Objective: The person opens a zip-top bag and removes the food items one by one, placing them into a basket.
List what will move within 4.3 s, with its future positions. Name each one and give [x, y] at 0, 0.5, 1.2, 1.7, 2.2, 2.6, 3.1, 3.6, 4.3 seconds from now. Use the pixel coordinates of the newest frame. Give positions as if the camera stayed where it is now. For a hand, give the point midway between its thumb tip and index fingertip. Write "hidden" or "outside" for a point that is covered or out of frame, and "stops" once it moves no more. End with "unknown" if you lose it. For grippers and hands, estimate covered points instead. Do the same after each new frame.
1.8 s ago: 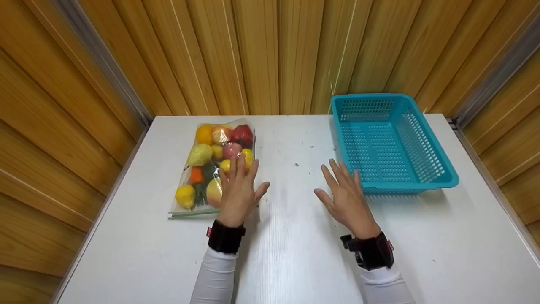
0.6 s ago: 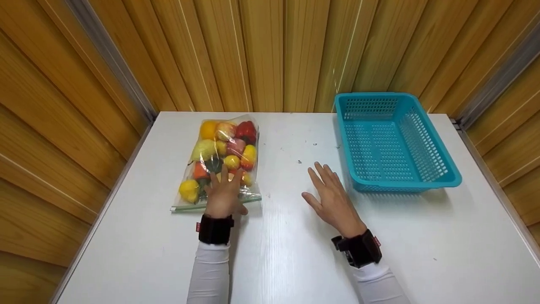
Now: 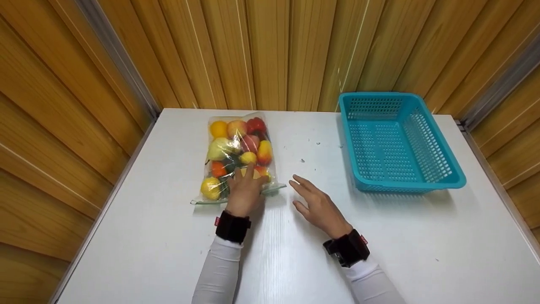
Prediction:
clear zip-top bag of fruit: [239, 157] [254, 157] [266, 157] [274, 154] [277, 151] [283, 154] [285, 158] [287, 156] [293, 155]
large yellow-pink peach: [256, 177] [273, 177] [283, 178] [289, 169] [294, 161] [300, 168] [303, 172] [303, 172] [309, 171]
left hand: [268, 190] [286, 193] [275, 182] [270, 180] [282, 172] [297, 183] [288, 192] [277, 173] [282, 176]
right hand: [297, 195] [301, 199] [322, 189] [338, 176] [338, 174] [313, 182] [318, 180] stops

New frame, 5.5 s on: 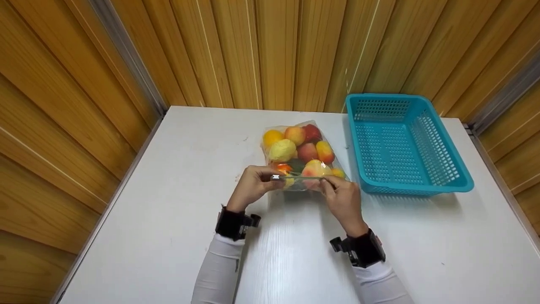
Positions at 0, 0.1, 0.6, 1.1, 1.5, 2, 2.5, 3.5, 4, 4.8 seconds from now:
right hand: [326, 182] [325, 182] [319, 185] [286, 179] [282, 177] [283, 176] [286, 177] [295, 185] stops

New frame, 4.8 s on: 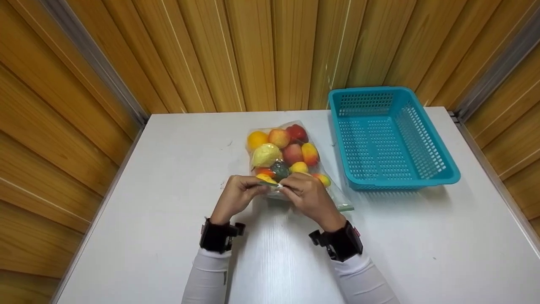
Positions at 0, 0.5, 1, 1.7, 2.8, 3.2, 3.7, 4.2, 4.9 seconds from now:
left hand: [275, 190] [273, 188] [272, 187] [270, 185] [266, 181] [264, 179] [262, 177] stops
right hand: [283, 191] [285, 190] [286, 189] [289, 187] [293, 184] [296, 185] [299, 185] [302, 185] [306, 184]

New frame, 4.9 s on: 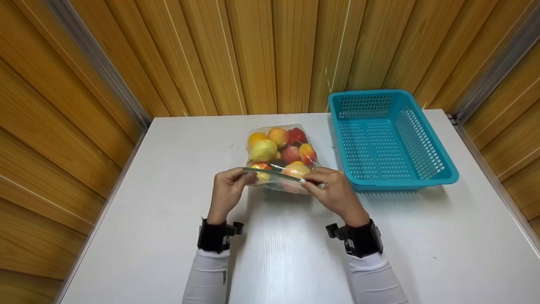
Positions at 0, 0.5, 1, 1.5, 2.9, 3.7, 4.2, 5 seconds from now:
right hand: [307, 185] [310, 184] [313, 183] [316, 184] [322, 183] [326, 182] [329, 181] [334, 181]

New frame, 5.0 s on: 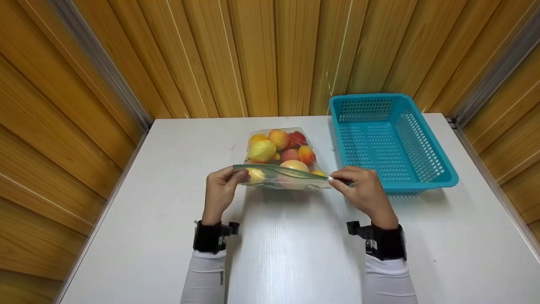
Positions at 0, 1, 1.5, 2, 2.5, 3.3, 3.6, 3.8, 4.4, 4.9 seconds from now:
left hand: [252, 174] [251, 172] [250, 173] [255, 177] [261, 182] stops
right hand: [334, 183] [342, 181] [345, 180] [341, 191] [320, 197] [330, 172] [326, 183] [326, 182] [307, 196] [306, 189]

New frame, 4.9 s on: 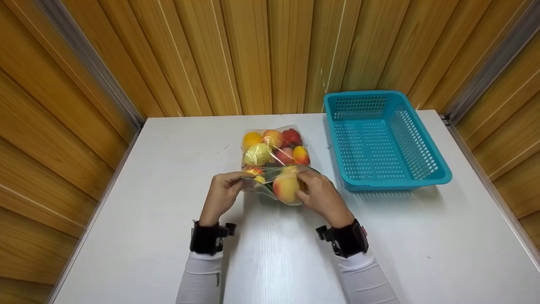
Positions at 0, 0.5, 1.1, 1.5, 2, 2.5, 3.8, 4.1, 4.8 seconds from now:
large yellow-pink peach: [288, 187] [288, 186] [291, 179] [289, 180] [285, 183] [285, 184] [307, 171] [325, 159] [360, 156]
right hand: [301, 187] [293, 191] [290, 194] [286, 192] [287, 192] [289, 192] [316, 179] [335, 167] [368, 159]

